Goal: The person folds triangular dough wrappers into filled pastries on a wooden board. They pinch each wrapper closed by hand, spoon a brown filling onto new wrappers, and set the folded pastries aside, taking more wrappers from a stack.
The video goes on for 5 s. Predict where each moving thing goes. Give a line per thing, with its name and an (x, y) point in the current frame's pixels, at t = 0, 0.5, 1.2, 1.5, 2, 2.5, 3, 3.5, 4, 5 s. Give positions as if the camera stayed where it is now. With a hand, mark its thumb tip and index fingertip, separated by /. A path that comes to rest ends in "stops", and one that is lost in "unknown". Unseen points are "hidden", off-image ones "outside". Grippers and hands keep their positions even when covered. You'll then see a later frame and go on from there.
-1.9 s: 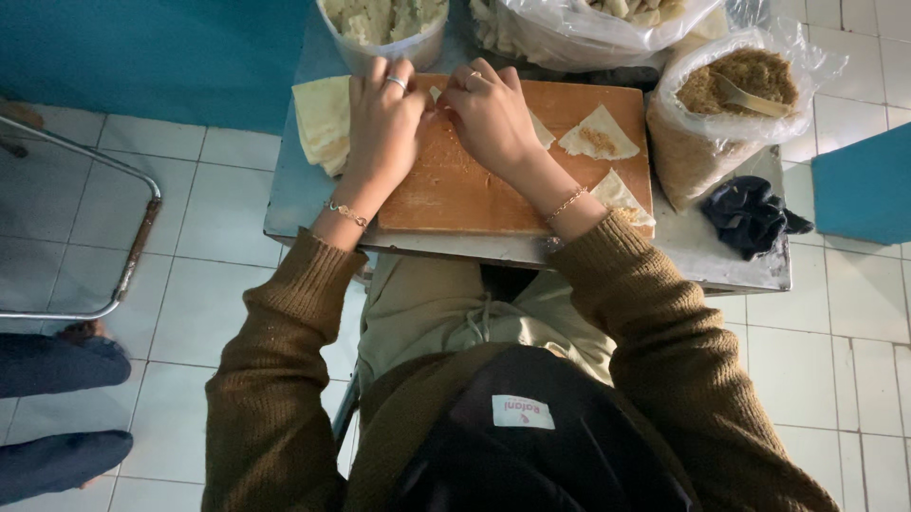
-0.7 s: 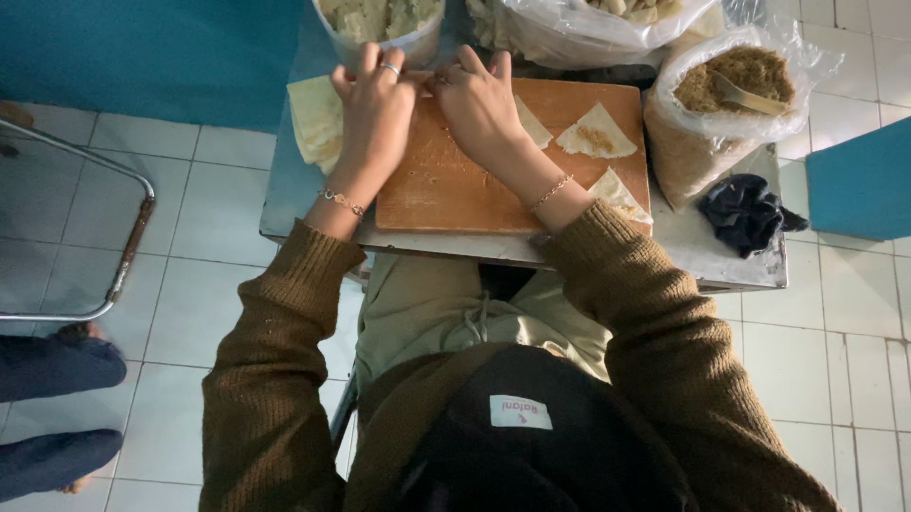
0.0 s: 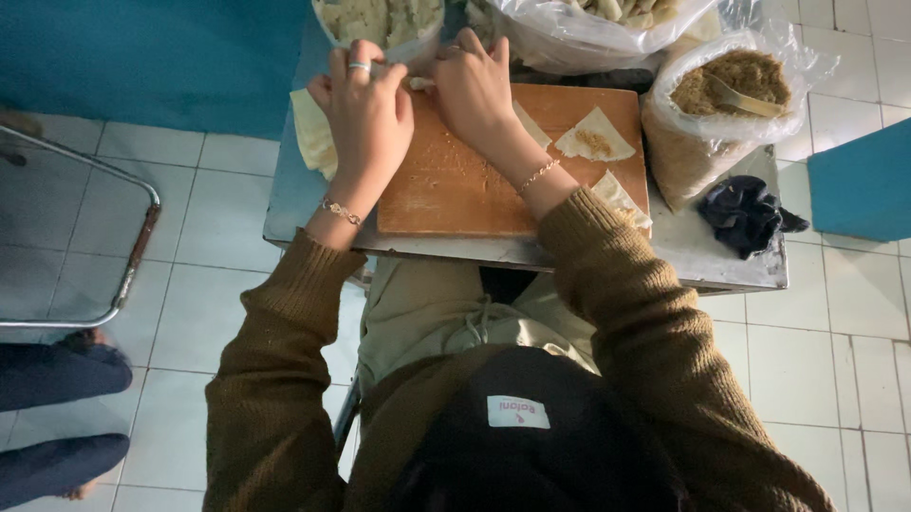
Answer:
filled dough wrapper: (531, 128) (531, 128) (531, 128) (539, 142) (554, 139) (547, 143) (522, 142) (523, 134) (526, 135) (524, 127)
left hand: (396, 93)/(400, 78) (455, 127)/(446, 125) (478, 143)/(485, 122) (479, 125)/(492, 97) (511, 123)/(526, 95) (505, 155)/(523, 128) (507, 159)/(497, 150) (505, 142)/(499, 138) (502, 139)/(500, 136) (499, 135)/(498, 128)
right hand: (434, 89)/(435, 79) (580, 10)/outside (538, 148)/(546, 140) (538, 145)/(547, 127) (538, 145)/(554, 104) (536, 137)/(540, 90) (528, 166)/(527, 93) (524, 140)/(521, 133) (523, 138)/(520, 131) (516, 127)/(525, 121)

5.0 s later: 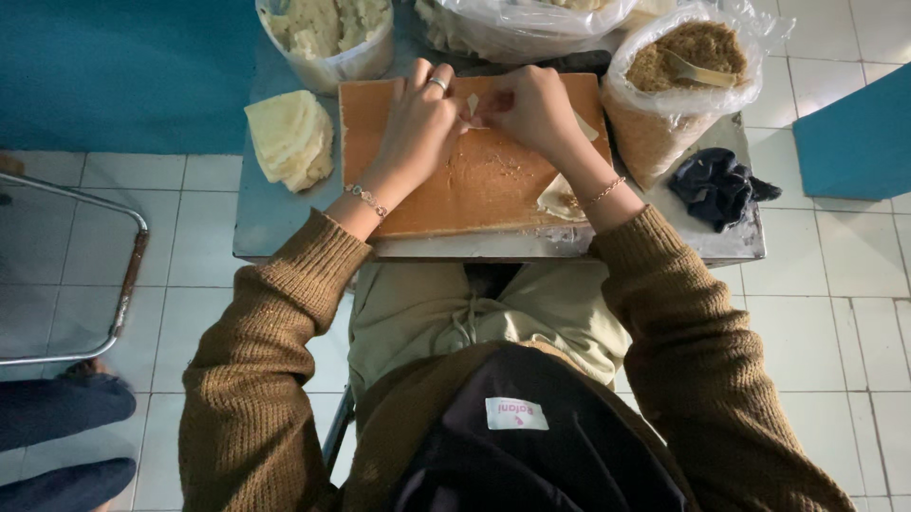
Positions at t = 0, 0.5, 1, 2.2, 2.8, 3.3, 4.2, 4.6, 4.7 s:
filled dough wrapper: (561, 201) (561, 201) (561, 201) (561, 201) (590, 192) (610, 185) (596, 181) stops
left hand: (462, 126)/(460, 119) (459, 118)/(459, 112) (444, 116)/(452, 111) (474, 154)/(471, 152) (544, 198)/(539, 197) (584, 183)/(582, 174) (571, 220)/(583, 191) (571, 213)/(585, 199) (576, 215)/(595, 200)

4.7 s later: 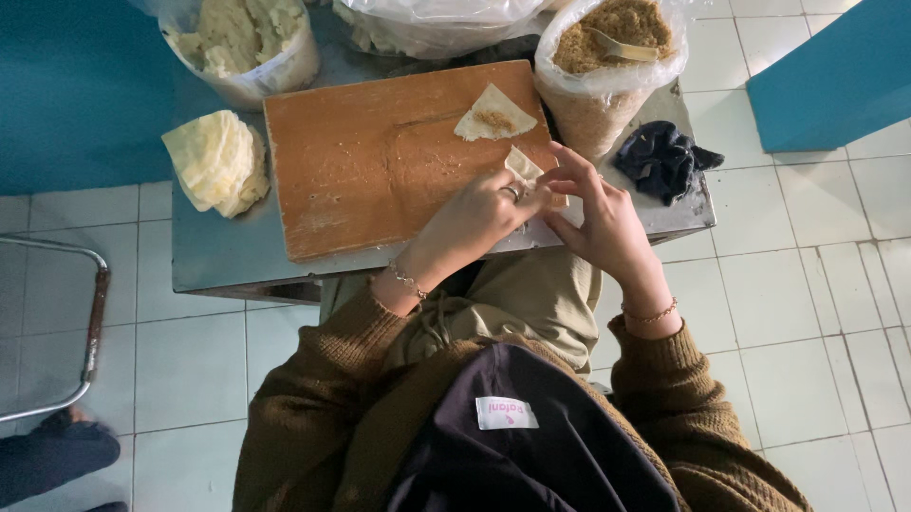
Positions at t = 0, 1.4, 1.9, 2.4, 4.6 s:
left hand: (525, 211)/(542, 193) (516, 189)/(515, 180) (513, 185)/(515, 168) (514, 174)/(506, 170) (445, 122)/(430, 118)
right hand: (545, 210)/(556, 144) (542, 182)/(539, 159) (537, 186)/(536, 177) (526, 188)/(527, 176) outside

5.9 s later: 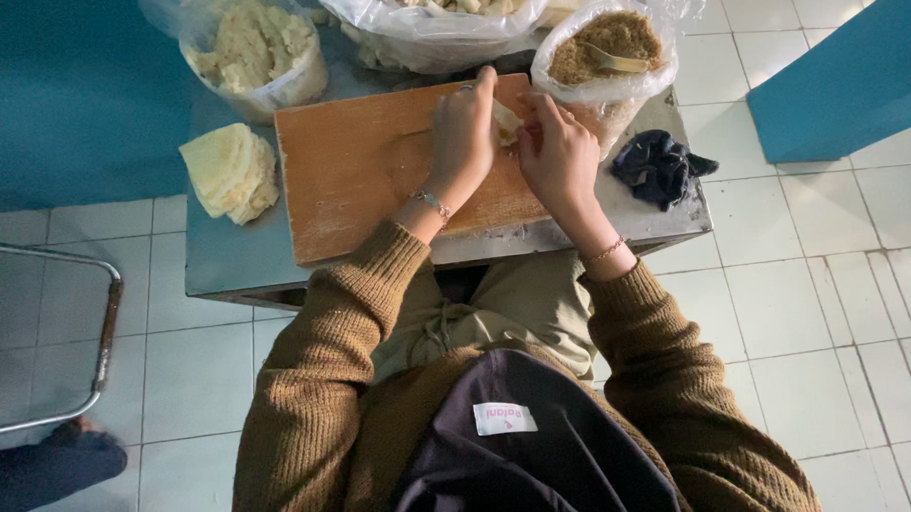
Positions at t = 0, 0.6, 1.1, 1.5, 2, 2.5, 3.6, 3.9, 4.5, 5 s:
filled dough wrapper: (505, 122) (497, 129) (494, 123) (493, 113) (495, 113) (497, 115) (491, 100) (492, 99) (477, 88) (451, 116)
left hand: (485, 107)/(491, 84) (484, 143)/(498, 109) (480, 135)/(483, 131) (486, 125)/(473, 126) (490, 114)/(483, 111) (482, 115)/(482, 112) (480, 107)/(478, 111) (478, 104)/(475, 106) (456, 86)/(461, 65) (236, 169)/(229, 154)
right hand: (524, 130)/(524, 98) (515, 128)/(501, 75) (511, 133)/(502, 77) (508, 121)/(491, 76) (502, 116)/(497, 99) (500, 127)/(508, 112) (507, 120)/(493, 108) (513, 129)/(494, 95) (501, 105)/(491, 79) (458, 124)/(468, 108)

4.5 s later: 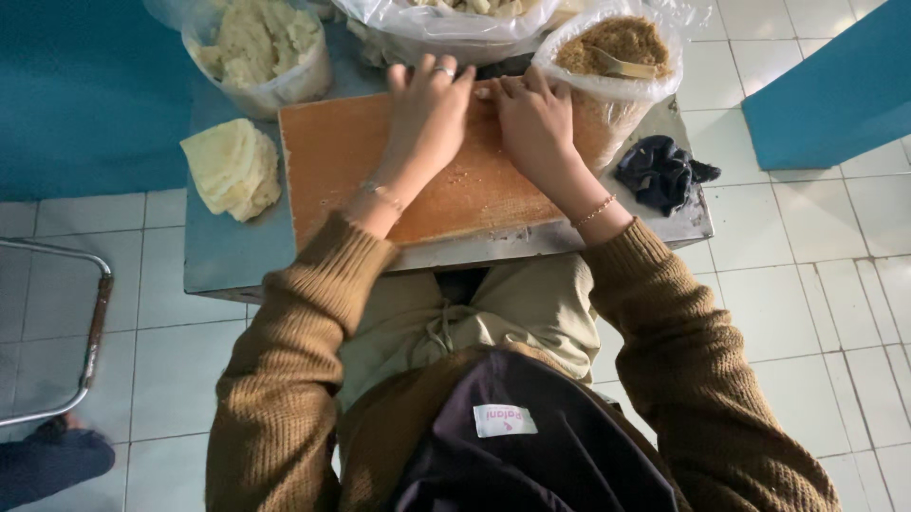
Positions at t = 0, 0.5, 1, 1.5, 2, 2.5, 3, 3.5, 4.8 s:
filled dough wrapper: (484, 92) (459, 120) hidden hidden hidden hidden hidden hidden hidden
small stack of dough wrappers: (229, 166) (229, 166) (237, 161) (221, 157) (428, 205) (411, 252) (414, 279) (404, 264) (390, 247)
plain triangular dough wrapper: hidden hidden hidden hidden hidden hidden hidden (481, 198) (424, 187)
left hand: (464, 91)/(470, 70) (242, 169)/(235, 153) (219, 125)/(205, 134) (223, 136)/(204, 134) (410, 244)/(409, 194) (437, 276)/(437, 261) (441, 299)/(437, 288) (380, 265)/(391, 256) (409, 270)/(416, 250)
right hand: (508, 111)/(498, 84) (466, 128)/(475, 112) outside (462, 151)/(459, 107) (446, 198)/(459, 169) (441, 277)/(447, 236) (462, 274)/(459, 269) (515, 166)/(511, 170) (434, 254)/(437, 244)

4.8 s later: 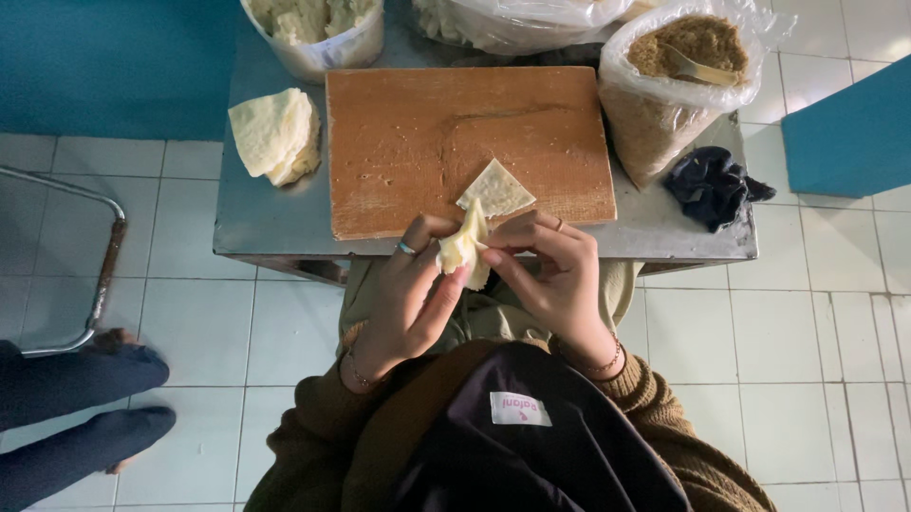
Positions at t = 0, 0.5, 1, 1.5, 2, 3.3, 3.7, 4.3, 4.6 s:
small stack of dough wrappers: (460, 249) (449, 245) (437, 232) (444, 228) (466, 234) (455, 252) (460, 261) (460, 296) (371, 273)
plain triangular dough wrapper: hidden (514, 221) (563, 177) (559, 188) (577, 197) stops
plain triangular dough wrapper: hidden hidden hidden hidden hidden hidden hidden (511, 265) (506, 185)
left hand: (463, 269)/(472, 249) (424, 248)/(438, 231) (410, 234)/(417, 222) (428, 237)/(434, 224) (465, 253)/(478, 246) (455, 266)/(457, 247) (455, 270)/(461, 259) (436, 295)/(452, 276) (330, 269)/(348, 238)
right hand: (486, 254)/(490, 244) (547, 211)/(538, 209) (570, 200)/(574, 196) (551, 210)/(562, 209) (475, 255)/(492, 230) (494, 278)/(497, 259) (501, 284)/(509, 272) (542, 246)/(537, 247) (541, 169)/(540, 180)

